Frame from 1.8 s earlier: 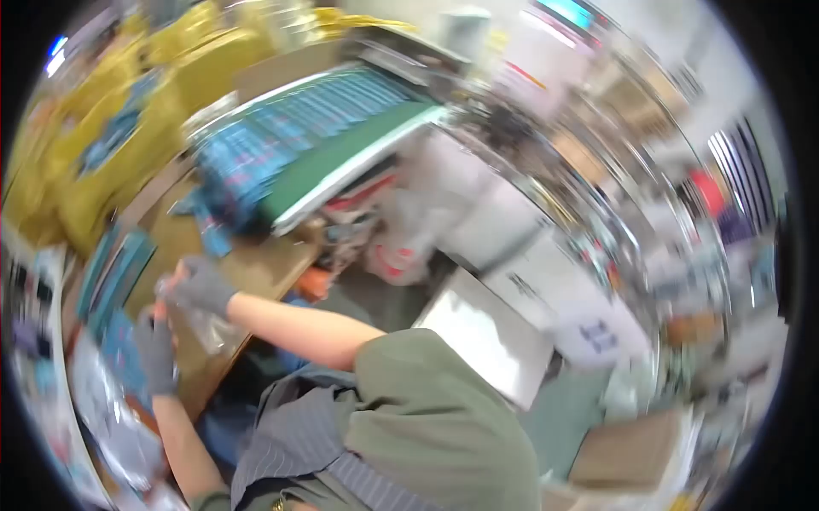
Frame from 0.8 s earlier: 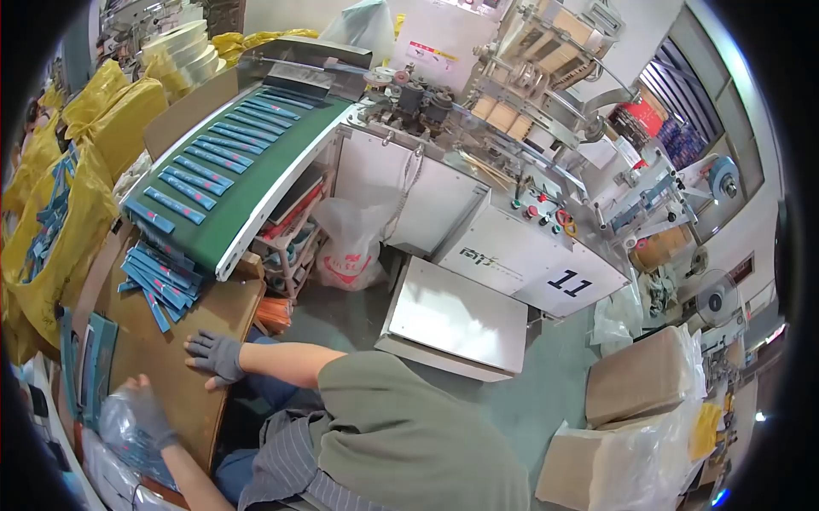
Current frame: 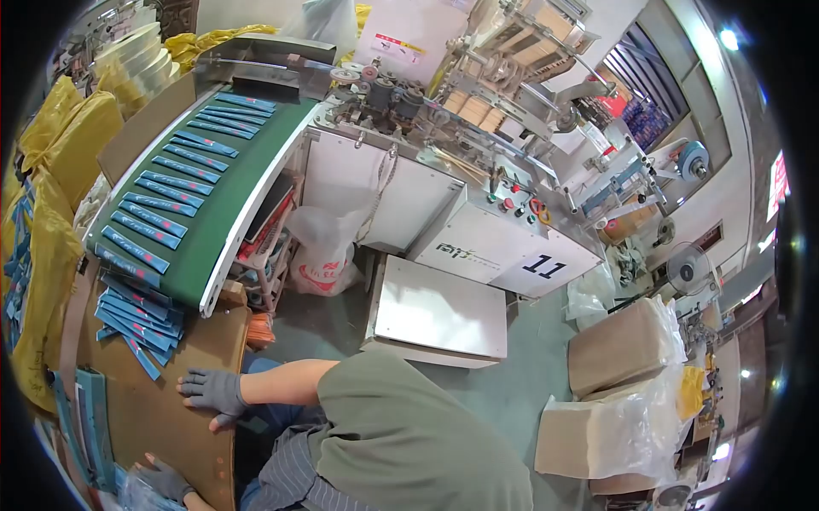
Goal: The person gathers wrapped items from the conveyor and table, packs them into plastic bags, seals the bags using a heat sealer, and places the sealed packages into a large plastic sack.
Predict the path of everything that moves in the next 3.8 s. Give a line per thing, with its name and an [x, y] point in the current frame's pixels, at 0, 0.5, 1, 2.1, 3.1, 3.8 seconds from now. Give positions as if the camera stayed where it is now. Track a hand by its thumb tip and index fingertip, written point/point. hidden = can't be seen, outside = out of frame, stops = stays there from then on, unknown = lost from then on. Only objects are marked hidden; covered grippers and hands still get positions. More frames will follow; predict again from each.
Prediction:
small clear plastic bag: [134, 488] [132, 473] [131, 462] [132, 478] hidden [132, 480]
left hand: [144, 454]/[134, 463] [139, 433]/[128, 447] stops
right hand: [219, 432]/[190, 402] [219, 432]/[190, 402] [222, 433]/[190, 404] [216, 431]/[186, 401] [221, 433]/[192, 405] [132, 395]/[104, 356]

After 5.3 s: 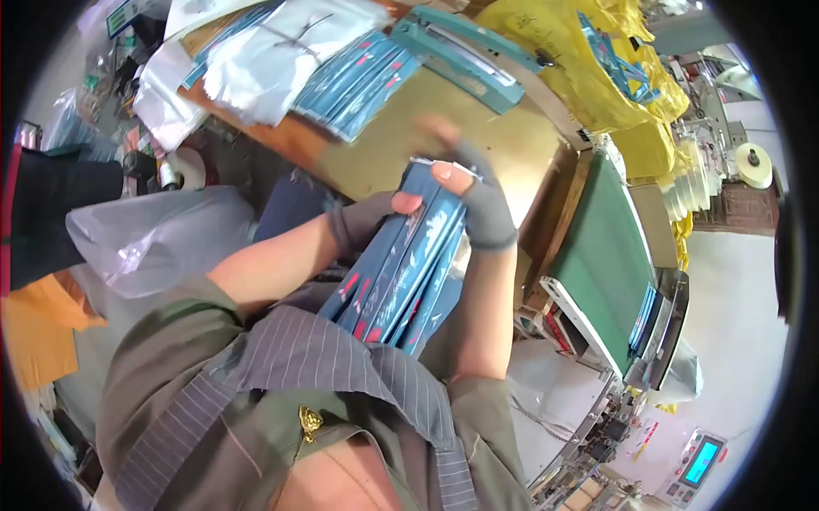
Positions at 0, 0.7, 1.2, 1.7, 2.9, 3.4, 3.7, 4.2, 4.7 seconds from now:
small clear plastic bag: hidden [446, 208] [473, 187] [518, 172] [442, 93] [441, 97] [436, 125] [296, 175] [86, 216]
bundle of blue wrapped packets: [403, 262] [412, 281] [469, 181] [513, 170] [441, 97] [440, 99] [436, 127] [295, 175] [90, 216]
stack of sealed blue packages: [358, 84] [358, 84] [358, 84] [358, 84] [358, 84] [365, 85] [353, 112] [263, 173] [95, 219]
teal heat sealer: [463, 57] [463, 57] [463, 57] hidden [454, 43] [456, 39] [459, 57] stops
large clear plastic sack: [156, 236] [156, 236] [156, 236] [156, 236] [156, 236] [156, 236] [156, 236] [156, 236] [150, 253]
left hand: [416, 216]/[447, 209] [406, 268]/[377, 255] [467, 158]/[458, 149] [505, 92]/[490, 94] [459, 70]/[456, 71] [366, 72]/[347, 45] [362, 98]/[334, 80] [190, 195]/[178, 179] [120, 304]/[125, 297]
right hand: [441, 172]/[436, 127] [474, 253]/[419, 231] [535, 221]/[537, 218] [594, 186]/[589, 177] [519, 53]/[526, 64] [512, 62]/[529, 70] [453, 123]/[443, 120] [322, 188]/[317, 156] [107, 232]/[96, 197]

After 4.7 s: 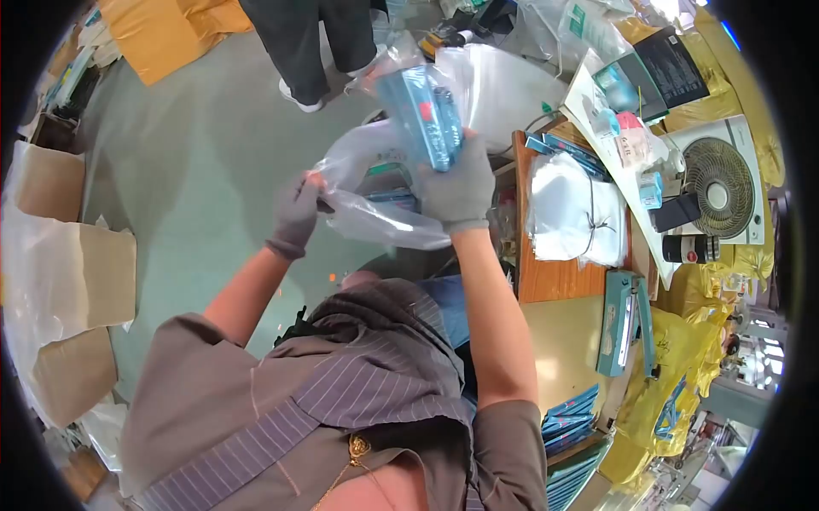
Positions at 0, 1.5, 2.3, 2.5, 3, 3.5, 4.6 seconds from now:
large clear plastic sack: [377, 185] [468, 219] stops
bundle of blue wrapped packets: [569, 419] [569, 419] [569, 419] [569, 419] [569, 419] [569, 419] [570, 397]
left hand: [314, 176]/[326, 180] [582, 392]/[641, 347] [620, 413]/[652, 379] [615, 432]/[637, 400] outside unknown
right hand: [427, 158]/[459, 129] outside unknown

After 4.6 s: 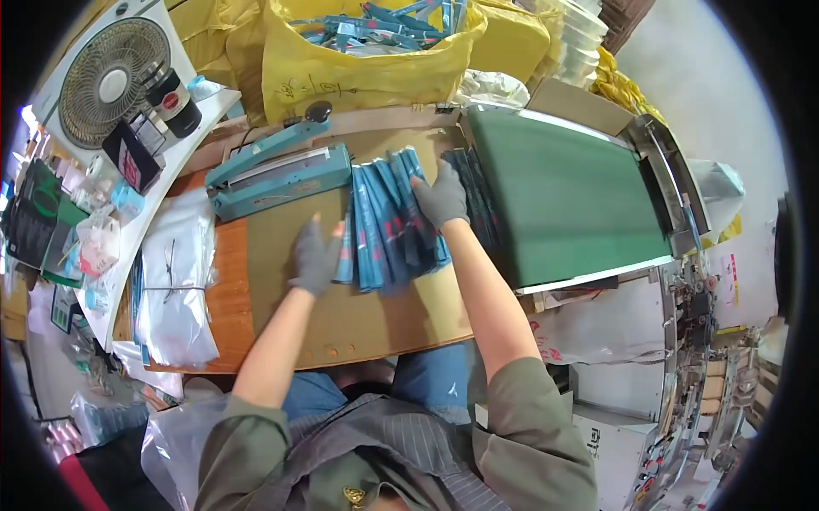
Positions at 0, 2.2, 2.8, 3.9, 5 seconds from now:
bundle of blue wrapped packets: [390, 220] [340, 429] [384, 424] [311, 299] [282, 235]
small clear plastic bag: hidden [278, 358] [379, 371] [313, 293] [281, 232]
left hand: [341, 230]/[316, 216] [278, 346]/[278, 336] [336, 391]/[329, 396] [240, 245]/[254, 222] [268, 201]/[275, 200]
right hand: [423, 179]/[448, 164] [300, 369]/[284, 345] [396, 364]/[357, 348] [389, 226]/[394, 216] [304, 123]/[323, 120]

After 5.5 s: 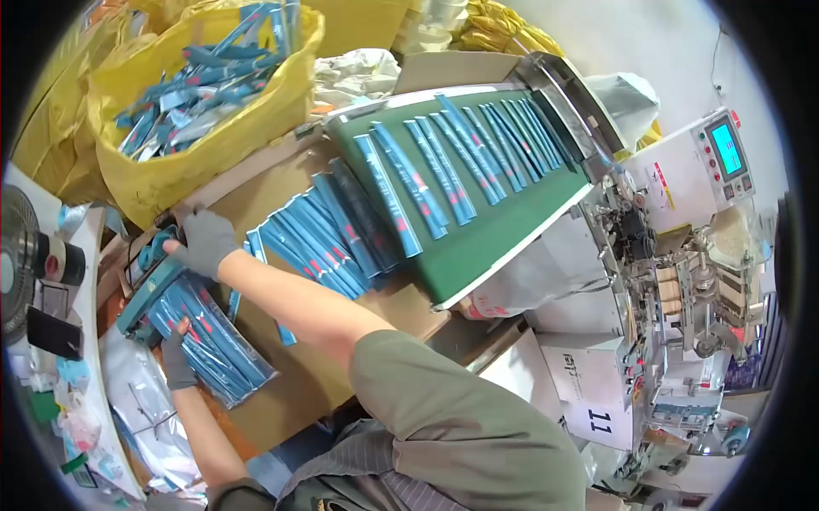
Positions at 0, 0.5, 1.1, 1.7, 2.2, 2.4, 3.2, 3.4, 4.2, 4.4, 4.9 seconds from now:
teal heat sealer: [154, 284] [172, 282] stops
bundle of blue wrapped packets: [212, 340] [210, 389] stops
small clear plastic bag: [212, 340] [210, 389] stops
bundle of blue wrapped packets: [320, 243] [320, 243] [320, 243] [320, 243] [320, 243] [320, 243] [320, 243] [320, 243] [320, 243] [320, 243] [337, 243]
left hand: [184, 321]/[185, 312] [278, 477]/[259, 469] outside outside outside outside outside outside outside outside [380, 492]/[357, 483]
right hand: [178, 243]/[192, 215] [565, 368]/[564, 363] [585, 475]/[583, 468] [659, 455]/[661, 449] [689, 428]/[691, 427] [698, 426]/[692, 425] [691, 425]/[689, 424] [690, 426]/[690, 423] [562, 483]/[557, 474] [555, 480]/[549, 477] [400, 270]/[396, 216]

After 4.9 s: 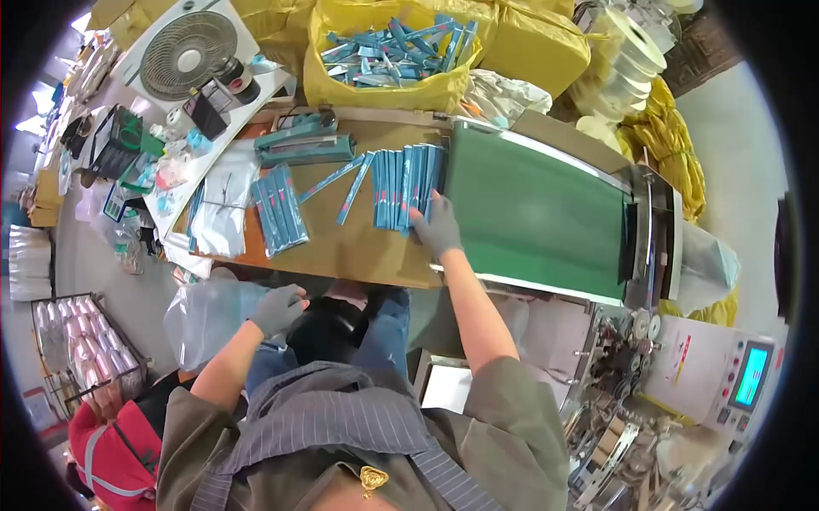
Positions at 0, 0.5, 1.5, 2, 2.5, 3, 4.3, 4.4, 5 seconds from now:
bundle of blue wrapped packets: [404, 187] [399, 192] [315, 293] [308, 294] [321, 304] [334, 279] [283, 205] stops
small clear plastic bag: hidden hidden hidden hidden [296, 233] [337, 260] [285, 202] stops
bundle of blue wrapped packets: hidden hidden hidden [524, 288] [524, 288] [524, 288] [316, 238] [309, 241] [308, 241]
left hand: [306, 304]/[302, 295] [349, 175]/[336, 170] [288, 290]/[302, 266] [208, 235]/[212, 239] [292, 236]/[294, 240] [325, 307]/[318, 309] [322, 213]/[318, 201] [322, 214]/[317, 201] [317, 218]/[313, 208]
right hand: [411, 210]/[436, 191] [417, 154]/[439, 165] [269, 271]/[266, 261] [286, 263]/[280, 261] [312, 283]/[302, 263] [345, 293]/[333, 287] [358, 216]/[369, 208] [357, 217]/[368, 209] [377, 224]/[388, 216]

